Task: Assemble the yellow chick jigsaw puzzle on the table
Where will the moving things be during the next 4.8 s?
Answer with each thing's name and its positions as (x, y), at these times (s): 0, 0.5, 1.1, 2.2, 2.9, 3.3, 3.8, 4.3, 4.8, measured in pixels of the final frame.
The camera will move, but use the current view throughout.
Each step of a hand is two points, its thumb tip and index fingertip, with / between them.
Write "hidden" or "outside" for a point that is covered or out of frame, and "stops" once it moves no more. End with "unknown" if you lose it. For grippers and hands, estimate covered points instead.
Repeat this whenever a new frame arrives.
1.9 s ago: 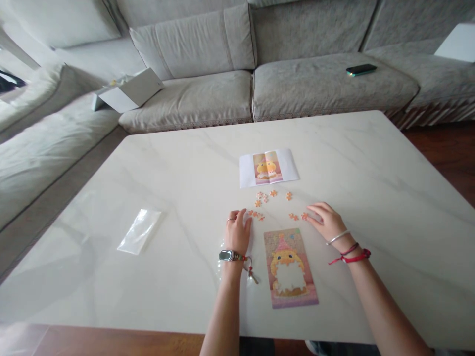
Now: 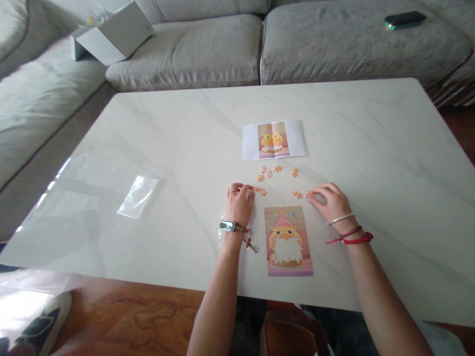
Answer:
orange-yellow jigsaw piece: (295, 172) (295, 172) (297, 175) (280, 241) (280, 239) (284, 243) (279, 241) stops
left hand: (252, 193)/(253, 189) (250, 194)/(252, 190) (242, 194)/(245, 187) (264, 229)/(267, 221) (271, 235)/(277, 225) stops
right hand: (310, 198)/(310, 193) (317, 197)/(315, 190) (293, 180)/(295, 178) (285, 242)/(280, 239) (284, 240)/(280, 238) (283, 245)/(283, 241) stops

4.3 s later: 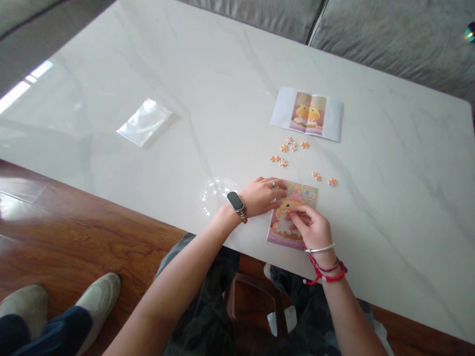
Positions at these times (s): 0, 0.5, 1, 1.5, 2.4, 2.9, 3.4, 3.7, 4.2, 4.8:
orange-yellow jigsaw piece: (288, 215) (288, 213) (308, 215) (305, 215) (305, 216) (304, 217) (304, 218) (321, 206) (338, 198) (337, 195)
left hand: (280, 205)/(288, 198) (280, 204)/(288, 198) (281, 204)/(289, 198) (286, 206)/(292, 201) (290, 211)/(295, 205) (300, 220)/(302, 213) (302, 214)/(301, 214) (295, 201)/(298, 197) (275, 174)/(279, 171) (265, 165)/(270, 162)
right hand: (292, 215)/(291, 212) (290, 215)/(288, 211) (312, 217)/(310, 213) (306, 218)/(304, 214) (312, 215)/(307, 212) (307, 220)/(302, 216) (308, 221)/(302, 217) (322, 210)/(321, 206) (335, 203)/(338, 200) (336, 196)/(329, 191)

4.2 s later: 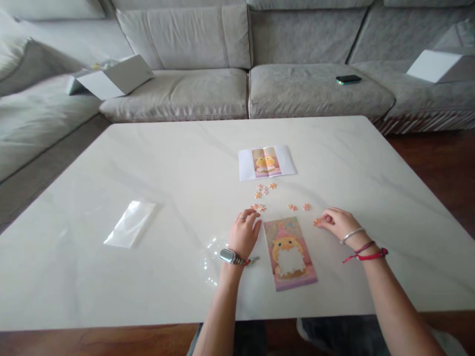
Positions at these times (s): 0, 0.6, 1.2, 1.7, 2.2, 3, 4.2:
yellow jigsaw piece: (273, 186) (273, 186) (280, 196) hidden hidden (286, 198) (286, 198)
yellow-orange jigsaw piece: (258, 195) (258, 195) (258, 195) (258, 195) (258, 197) (285, 250) (285, 254)
left hand: (259, 223)/(262, 219) (249, 218)/(252, 214) (245, 220)/(247, 216) (249, 223)/(251, 218) (245, 221)/(247, 216) (260, 233)/(262, 228) (275, 249)/(280, 237)
right hand: (320, 224)/(321, 221) (318, 218)/(311, 216) (280, 197)/(278, 196) (294, 205)/(289, 207) (264, 198)/(257, 196) (289, 252)/(285, 251) (286, 255)/(286, 256)

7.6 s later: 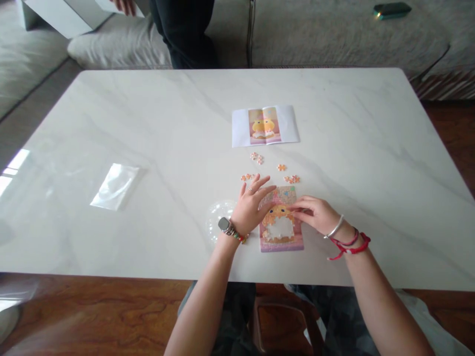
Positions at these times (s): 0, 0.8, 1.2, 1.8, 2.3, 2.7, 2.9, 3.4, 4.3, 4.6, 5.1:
left hand: (275, 204)/(278, 190) (285, 217)/(288, 201) unknown
right hand: (294, 214)/(286, 210) (290, 222)/(286, 217) (290, 221)/(290, 219) (295, 217)/(291, 213) (292, 215)/(286, 215) (293, 217)/(289, 215) (292, 217)/(289, 217) (290, 218)/(287, 218) (296, 214)/(291, 214) (293, 217)/(289, 221) (291, 218)/(289, 221)

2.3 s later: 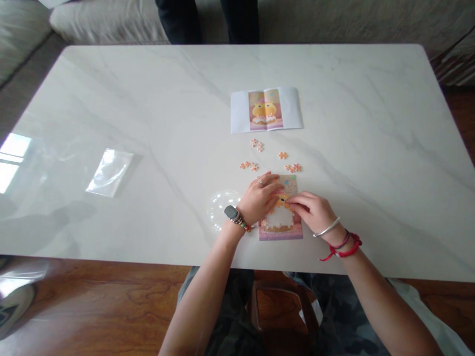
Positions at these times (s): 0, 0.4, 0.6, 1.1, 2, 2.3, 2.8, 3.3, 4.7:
orange-yellow jigsaw piece: (286, 205) (290, 206) (290, 208) (287, 209) (289, 209) (287, 210) (286, 211) (307, 180) hidden
left hand: (276, 196)/(284, 188) (276, 199)/(284, 192) (277, 200)/(284, 193) (277, 200)/(284, 193) (282, 205)/(286, 193) (282, 205)/(286, 193) (280, 203)/(286, 193) (259, 179)/(264, 177) (234, 174)/(235, 168)
right hand: (292, 205)/(286, 205) (293, 207)/(288, 205) (291, 207)/(288, 207) (290, 208)/(286, 208) (295, 204)/(291, 203) (292, 207)/(288, 211) (290, 208)/(289, 211) (314, 180)/(311, 182) (299, 177)/(299, 174)

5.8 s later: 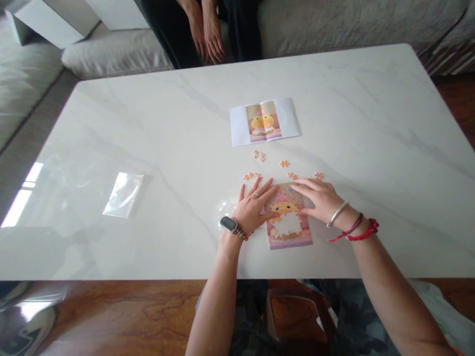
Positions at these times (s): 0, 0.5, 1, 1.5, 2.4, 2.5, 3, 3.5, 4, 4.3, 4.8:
left hand: (276, 213)/(277, 188) (276, 214)/(280, 189) (283, 232)/(283, 203) (278, 225)/(282, 202) unknown
right hand: (302, 208)/(292, 190) (302, 213)/(290, 193) (305, 221)/(292, 204) (305, 228)/(294, 212) (304, 226)/(293, 213) (304, 227)/(293, 213) (305, 229)/(295, 214) (306, 232)/(299, 220) (331, 189)/(326, 177) (321, 179)/(317, 177) (313, 189)/(310, 189)

